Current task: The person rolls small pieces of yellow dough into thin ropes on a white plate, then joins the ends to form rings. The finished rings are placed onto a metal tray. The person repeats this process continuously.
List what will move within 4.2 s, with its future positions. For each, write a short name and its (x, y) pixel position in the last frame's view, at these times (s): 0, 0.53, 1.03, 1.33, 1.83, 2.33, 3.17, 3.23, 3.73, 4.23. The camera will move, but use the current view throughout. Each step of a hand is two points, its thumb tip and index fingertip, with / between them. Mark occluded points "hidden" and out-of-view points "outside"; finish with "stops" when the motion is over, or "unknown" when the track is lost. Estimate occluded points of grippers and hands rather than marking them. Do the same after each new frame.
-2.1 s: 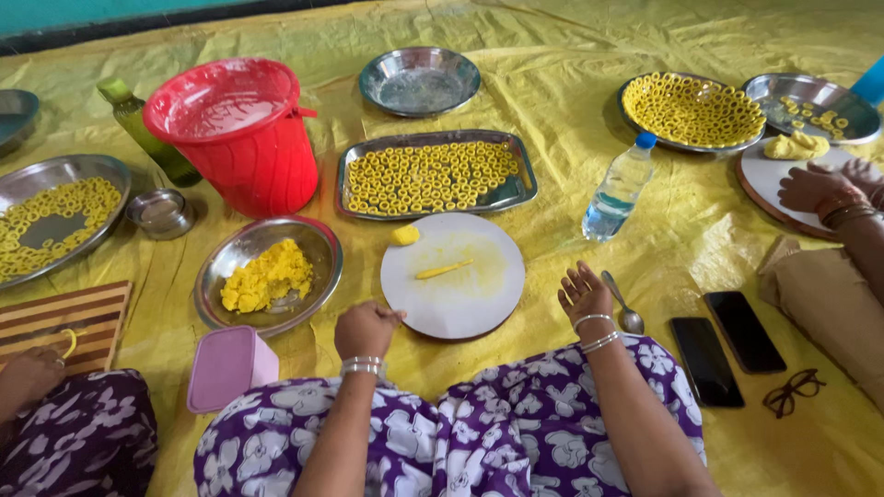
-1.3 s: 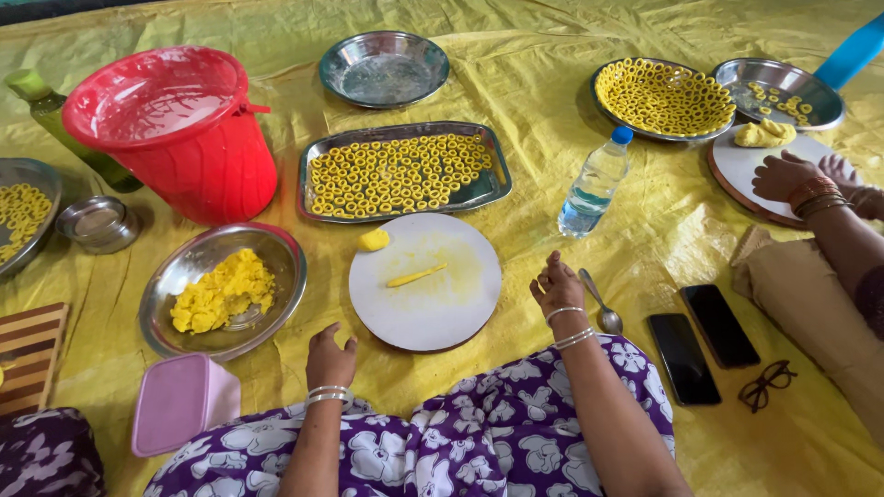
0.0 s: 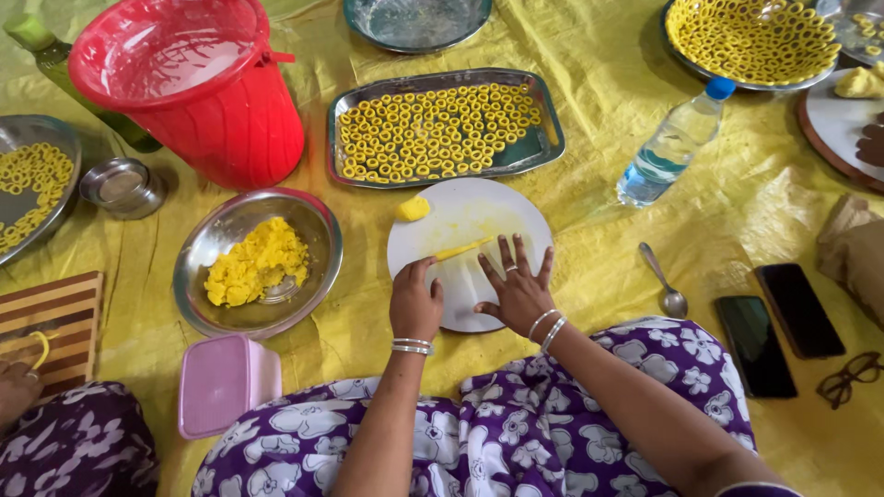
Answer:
tapered yellow dough rope: (461, 250) (447, 243) (445, 236) (456, 267) (462, 270) (462, 270) (462, 270) (462, 270) (458, 278) (467, 282)
pink lidded plastic container: (226, 384) (226, 384) (226, 384) (226, 384) (226, 384) (229, 387) (213, 384) (215, 385) (204, 388) (204, 388)
left hand: (436, 282)/(430, 262) (430, 276)/(424, 256) (428, 276)/(422, 257) (427, 277)/(422, 258) (301, 297)/(240, 269) (260, 374)/(170, 344) (237, 366)/(157, 353) (238, 366)/(155, 354) (418, 312)/(395, 290) (448, 300)/(439, 283)
right hand: (473, 307)/(483, 254) (455, 280)/(467, 233) (445, 269)/(463, 218) (464, 313)/(478, 257) (502, 290)/(509, 250) (518, 266)/(512, 254) (495, 295)/(503, 254) (490, 298)/(497, 251) (482, 304)/(491, 252) (493, 275)/(481, 249)

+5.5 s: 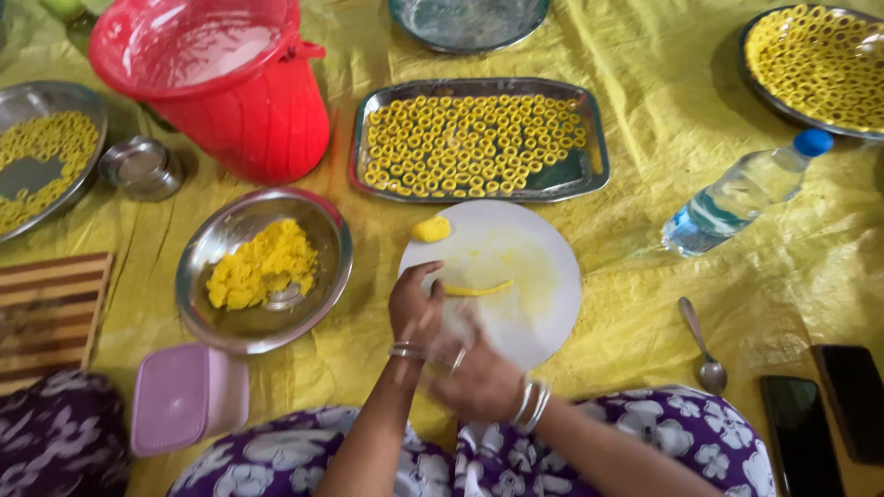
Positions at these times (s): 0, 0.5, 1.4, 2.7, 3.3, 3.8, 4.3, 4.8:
tapered yellow dough rope: (474, 291) (471, 286) (464, 284) (479, 291) (478, 290) (477, 294) (470, 278) (459, 277)
left hand: (440, 279)/(437, 262) (440, 282)/(442, 261) (442, 290)/(445, 273) (459, 296)/(451, 280) (459, 303)/(450, 285) (450, 312)/(446, 293) (442, 292)/(440, 274) (432, 287)/(438, 266)
right hand: (440, 392)/(422, 375) (497, 330)/(515, 269) (467, 321)/(490, 263) (477, 338)/(503, 278) (485, 327)/(509, 272) (506, 296)/(501, 258) (507, 280)/(504, 277) (443, 329)/(470, 273)

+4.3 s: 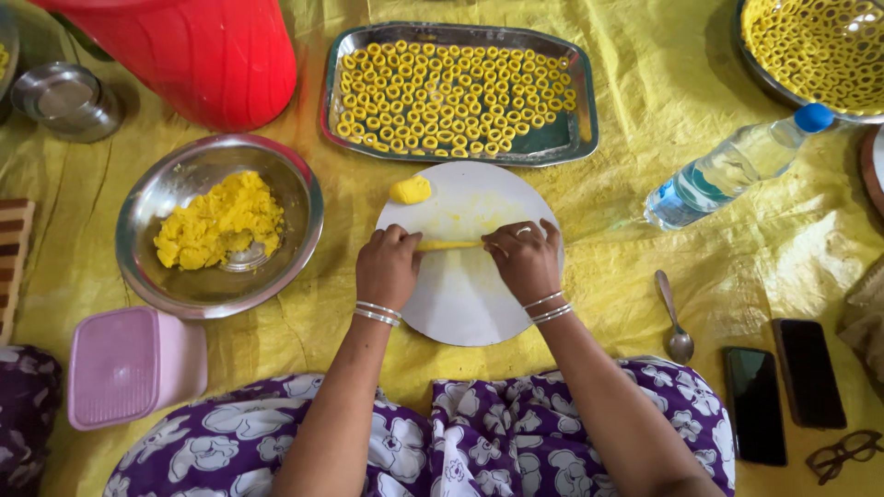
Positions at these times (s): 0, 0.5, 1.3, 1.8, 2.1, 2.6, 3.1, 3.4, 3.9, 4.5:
tapered yellow dough rope: (449, 244) (437, 243) (433, 234) (431, 232) (437, 252) (438, 253) (429, 247) (428, 244) (439, 251) (437, 252)
left hand: (420, 258)/(418, 239) (410, 253)/(417, 230) (389, 239)/(399, 225) (393, 242)/(401, 226) (395, 241)/(395, 210) (399, 238)/(391, 201) (400, 238)/(395, 201) (402, 238)/(405, 206) (407, 240)/(417, 220) (410, 242)/(419, 229)
right hand: (489, 249)/(486, 246) (418, 297)/(451, 239) (406, 285)/(451, 230) (408, 279)/(448, 225) (407, 312)/(441, 250) (417, 319)/(451, 252) (412, 296)/(450, 235) (408, 287)/(447, 231) (413, 309)/(459, 252) (429, 300)/(471, 244)

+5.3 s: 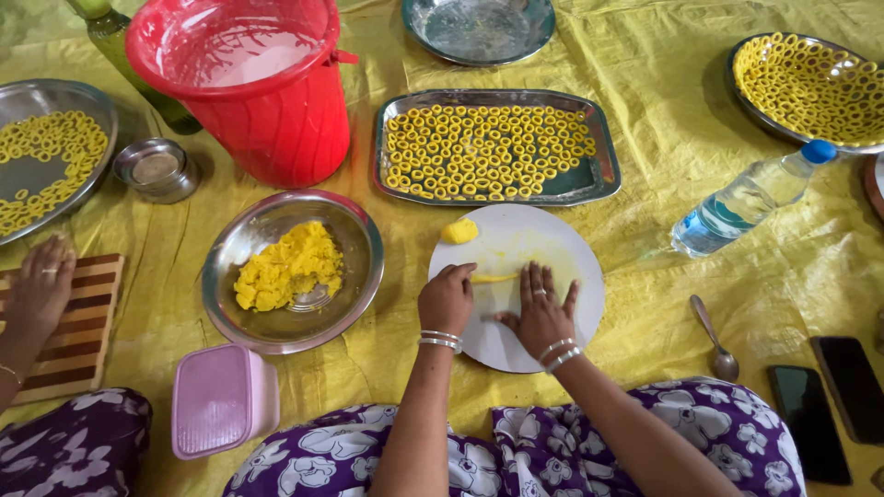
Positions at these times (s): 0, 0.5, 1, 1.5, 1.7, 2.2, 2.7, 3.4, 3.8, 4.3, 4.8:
right hand: (494, 314)/(528, 265) (505, 326)/(543, 282) (514, 324)/(548, 281) (500, 307)/(521, 265) (497, 325)/(521, 278) (488, 330)/(515, 281) (498, 333)/(523, 280) (490, 315)/(518, 262) (495, 323)/(525, 267) (497, 323)/(527, 268) (485, 338)/(512, 277)

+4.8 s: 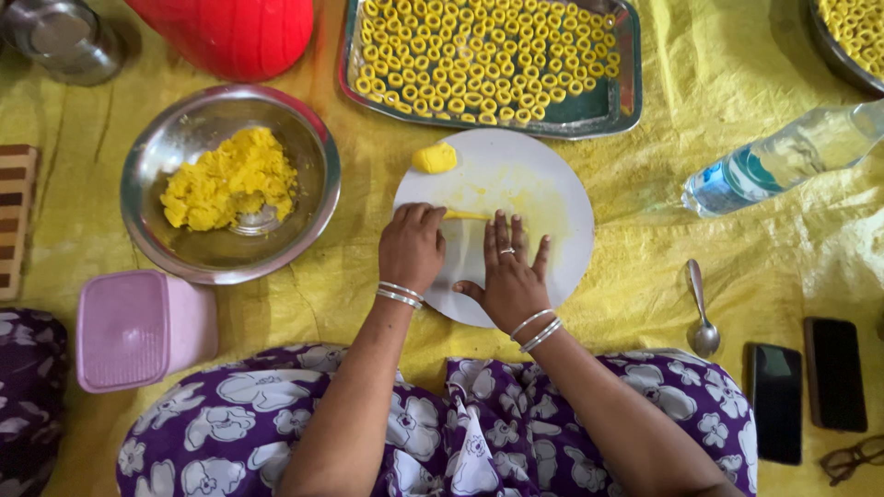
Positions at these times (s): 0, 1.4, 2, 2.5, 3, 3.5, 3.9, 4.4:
right hand: (454, 287)/(496, 222) (457, 262)/(501, 204) (468, 259)/(513, 205) (454, 268)/(493, 207) (447, 270)/(488, 211) (464, 274)/(513, 217) (457, 300)/(505, 239) (458, 279)/(506, 220)

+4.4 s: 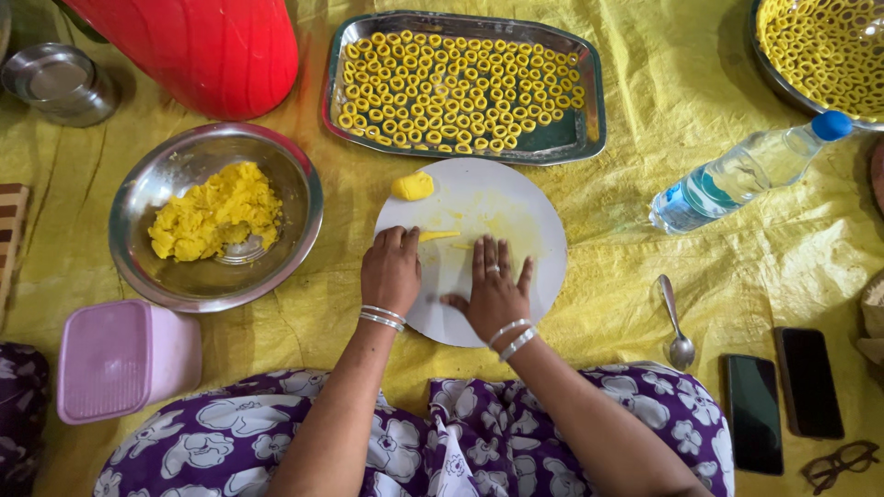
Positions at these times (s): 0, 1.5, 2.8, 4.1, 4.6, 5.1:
left hand: (413, 256)/(414, 230) (449, 252)/(452, 248) (465, 261)/(466, 258) stops
right hand: (438, 298)/(482, 238) (481, 265)/(481, 255) (471, 261)/(471, 238) (466, 271)/(470, 261) (470, 269)/(473, 260) (475, 263)/(473, 253)

